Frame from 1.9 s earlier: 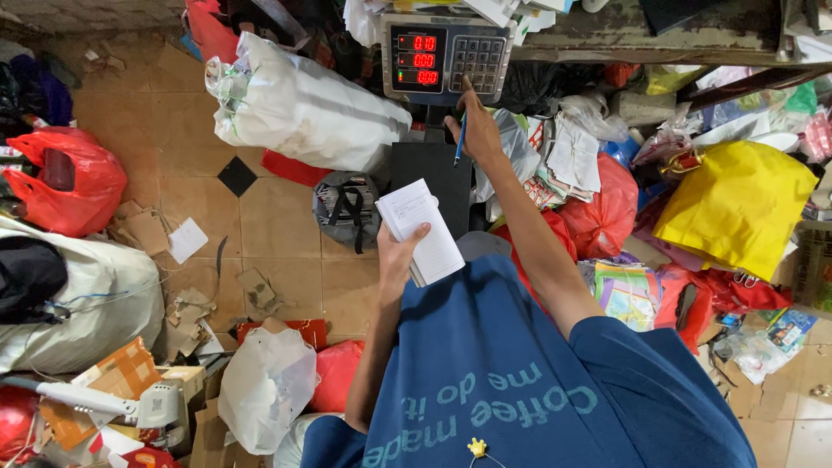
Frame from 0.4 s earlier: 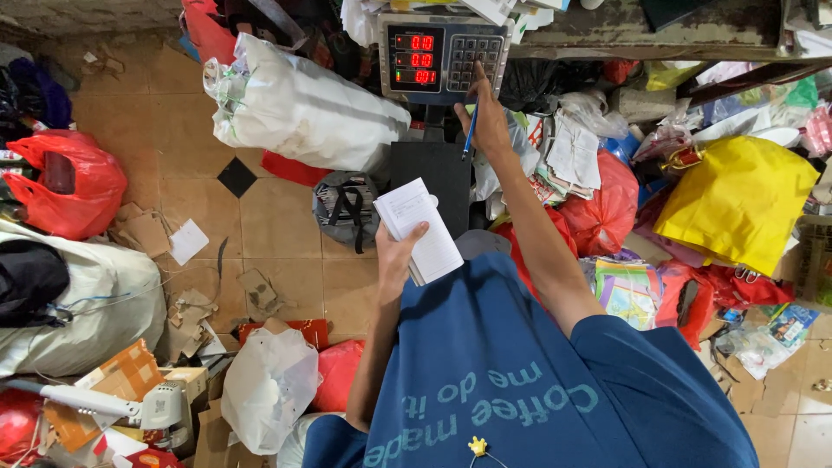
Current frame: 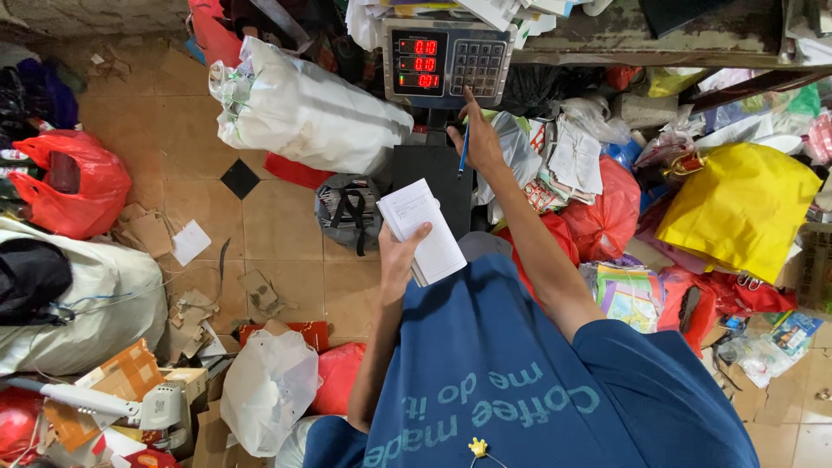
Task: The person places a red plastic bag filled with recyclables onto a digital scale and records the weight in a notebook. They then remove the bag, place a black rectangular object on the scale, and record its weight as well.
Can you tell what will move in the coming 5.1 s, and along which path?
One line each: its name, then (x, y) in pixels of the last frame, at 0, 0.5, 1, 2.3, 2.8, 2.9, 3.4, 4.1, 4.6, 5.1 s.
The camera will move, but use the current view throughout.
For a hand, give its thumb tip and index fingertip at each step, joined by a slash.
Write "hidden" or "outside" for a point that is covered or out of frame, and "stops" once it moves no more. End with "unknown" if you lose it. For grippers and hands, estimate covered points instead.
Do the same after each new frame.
blue pencil: (464, 149) (461, 136) (464, 146) (482, 140) (475, 146) (471, 143) (466, 199) (470, 206) (469, 138) (465, 166)
right hand: (451, 128)/(470, 84) (448, 113)/(467, 70) (450, 124)/(470, 80) (473, 117)/(497, 74) (463, 125)/(487, 81) (461, 123)/(485, 75) (449, 189)/(458, 178) (446, 188)/(453, 186) (460, 114)/(480, 72) (446, 148)/(457, 122)

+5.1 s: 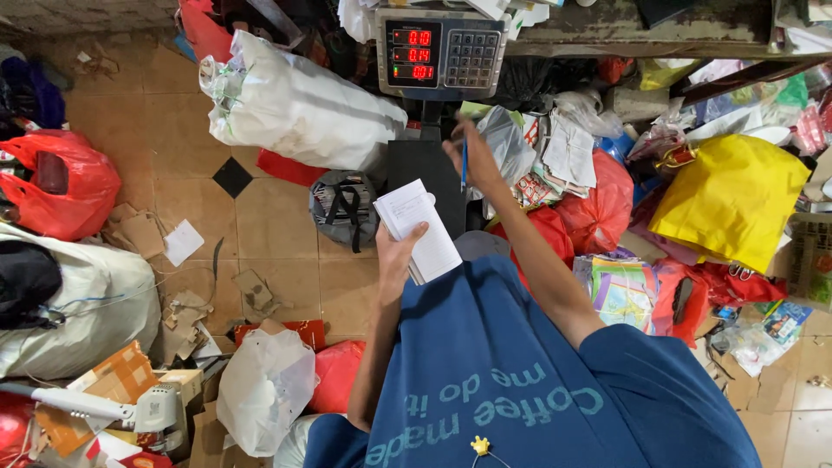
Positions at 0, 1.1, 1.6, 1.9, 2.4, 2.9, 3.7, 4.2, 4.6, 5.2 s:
small white notebook: (417, 230) (446, 225) (430, 229) (422, 226) (416, 218) (413, 220) (402, 224) stops
blue pencil: (464, 162) (501, 222) (471, 227) (461, 248) (494, 225) (475, 240) (473, 247) (468, 240) (471, 236) (497, 225)
left hand: (425, 223)/(412, 203) (439, 219)/(435, 208) (411, 217)/(416, 209) (401, 213)/(407, 208) (390, 209)/(399, 198) (417, 217)/(413, 207) (414, 221)/(406, 200) (412, 216)/(403, 194) stops
right hand: (445, 145)/(457, 119) (499, 191)/(484, 179) (428, 205)/(439, 202) (411, 215)/(427, 219) (436, 201)/(453, 214) (419, 221)/(439, 227) (418, 202)/(436, 218) (416, 196)/(433, 211) (421, 194)/(439, 212) (435, 192)/(453, 208)

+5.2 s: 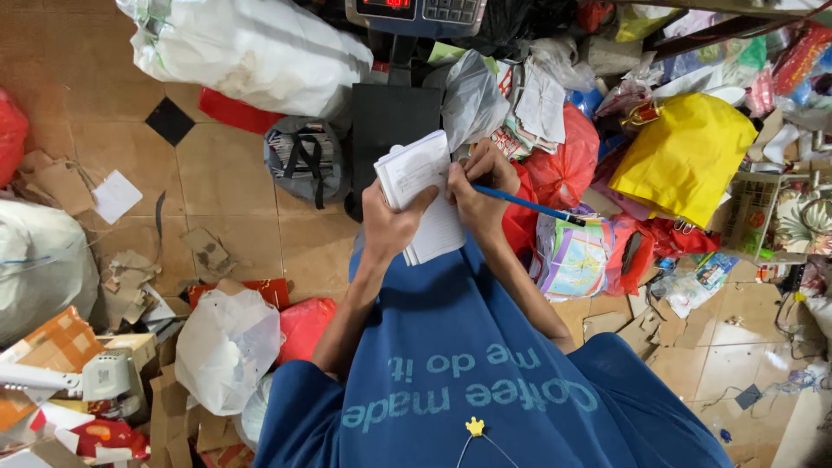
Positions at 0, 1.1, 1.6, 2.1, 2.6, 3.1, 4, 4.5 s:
blue pencil: (523, 203) (527, 213) (529, 220) (526, 215) (528, 212) (533, 217) (531, 214) (535, 205)
right hand: (454, 165)/(475, 184) (465, 169)/(485, 186) (471, 171)/(487, 189) (467, 168)/(482, 187) (463, 167)/(482, 188) (473, 172)/(489, 189) (464, 171)/(484, 191) (481, 168)/(492, 182)

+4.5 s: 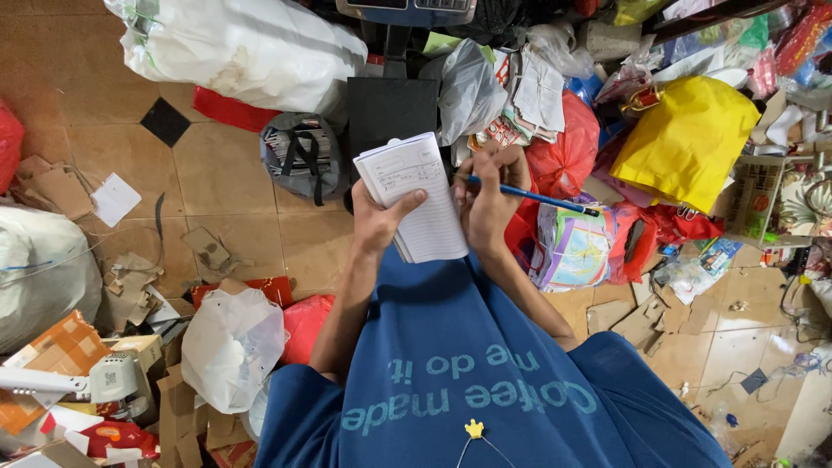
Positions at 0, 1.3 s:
small white notebook: (413, 196) (414, 144)
blue pencil: (532, 195) (452, 217)
left hand: (425, 196)/(419, 173) (386, 170)/(397, 142)
right hand: (477, 159)/(488, 172) (421, 196)/(416, 172)

